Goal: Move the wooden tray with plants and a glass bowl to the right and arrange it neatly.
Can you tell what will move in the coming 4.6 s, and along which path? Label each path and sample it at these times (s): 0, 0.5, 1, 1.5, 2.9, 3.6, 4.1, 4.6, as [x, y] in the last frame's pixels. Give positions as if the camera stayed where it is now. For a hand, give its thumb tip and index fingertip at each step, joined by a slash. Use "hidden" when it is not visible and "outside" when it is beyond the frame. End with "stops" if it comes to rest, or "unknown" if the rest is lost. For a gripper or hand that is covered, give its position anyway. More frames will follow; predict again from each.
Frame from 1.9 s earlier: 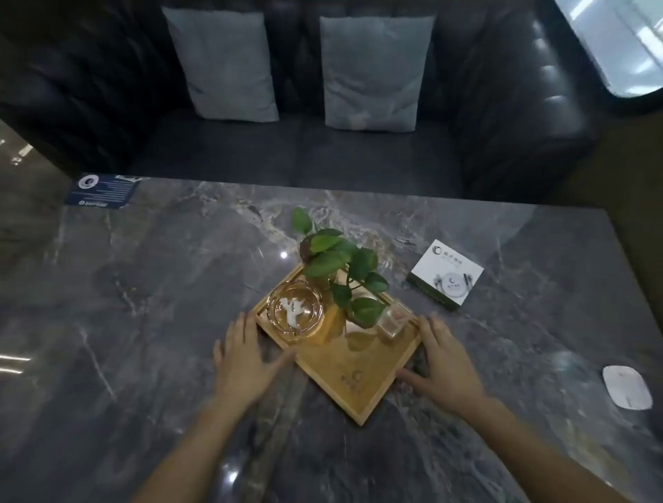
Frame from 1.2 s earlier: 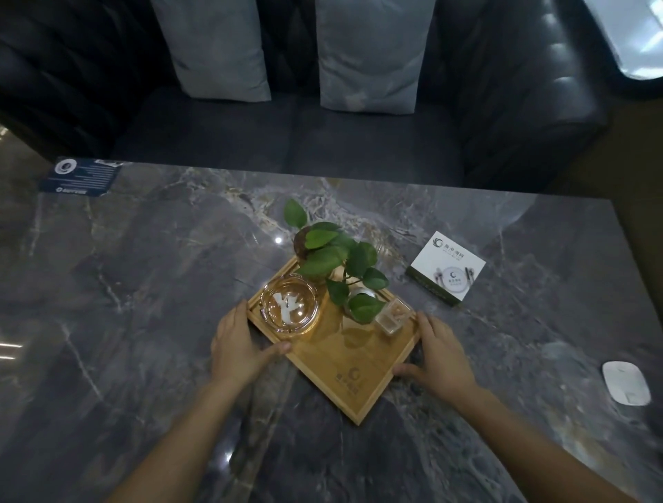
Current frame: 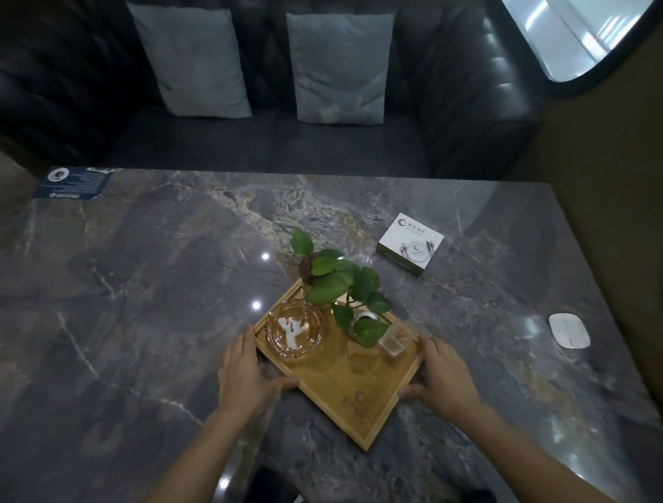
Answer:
wooden tray with plant and glass bowl: [340, 353] [377, 366] [433, 367] [475, 366] [515, 349] [513, 301] [505, 266] [508, 247]
left hand: [303, 379]/[249, 323] [338, 389]/[291, 326] [387, 385]/[352, 322] [412, 366]/[387, 324] [475, 393]/[443, 339] [455, 331]/[444, 282] [449, 291]/[446, 266] [454, 269]/[451, 254]
right hand: [391, 391]/[417, 331] [427, 410]/[457, 353] [480, 420]/[509, 371] [523, 428]/[548, 383] [545, 415]/[572, 373] [530, 359]/[558, 345] [525, 323]/[545, 318] [529, 299]/[550, 289]

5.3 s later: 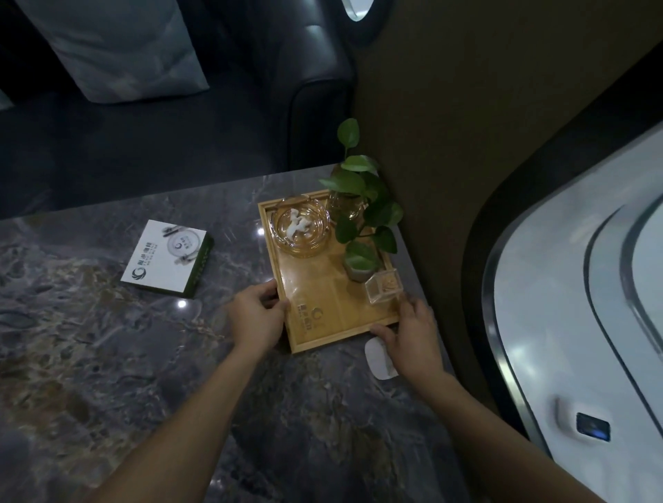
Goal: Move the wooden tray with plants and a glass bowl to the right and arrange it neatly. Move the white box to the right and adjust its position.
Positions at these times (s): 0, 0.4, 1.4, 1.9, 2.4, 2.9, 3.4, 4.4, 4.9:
wooden tray with plant and glass bowl: [330, 268] [350, 265] [365, 264] stops
left hand: [286, 300]/[284, 279] [304, 297]/[315, 275] [325, 296]/[336, 275] [325, 295]/[328, 266] [323, 297]/[328, 277] [299, 318]/[299, 325] [216, 336]/[191, 299] [183, 281]/[140, 256] [184, 296]/[146, 265]
right hand: [373, 324]/[401, 293] [391, 324]/[419, 293] [396, 349]/[397, 318] [400, 352]/[398, 325] [398, 352]/[397, 318] [360, 351]/[364, 350] [241, 353]/[266, 286] [182, 295]/[193, 222] [183, 310]/[197, 234]

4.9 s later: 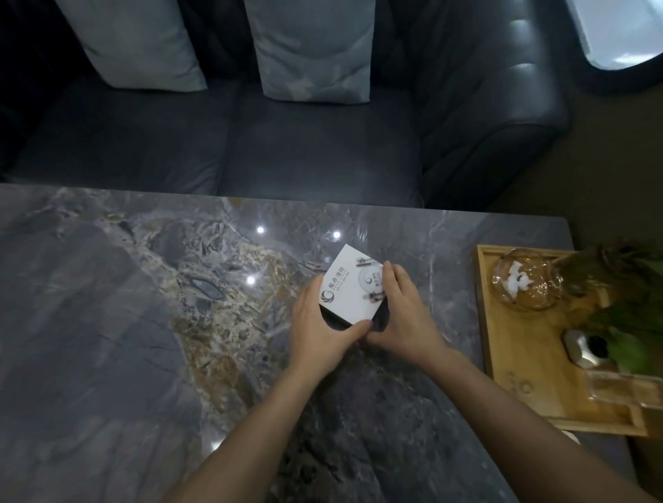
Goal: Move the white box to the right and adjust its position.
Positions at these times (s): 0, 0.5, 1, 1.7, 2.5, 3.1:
white box with green sides: [354, 286] [372, 348] [400, 433] outside outside outside
left hand: [370, 323]/[336, 278] [371, 378]/[349, 336] [378, 460]/[362, 415] outside/[400, 488] outside outside
right hand: [357, 332]/[385, 259] [371, 412]/[414, 314] outside/[453, 407] outside outside outside

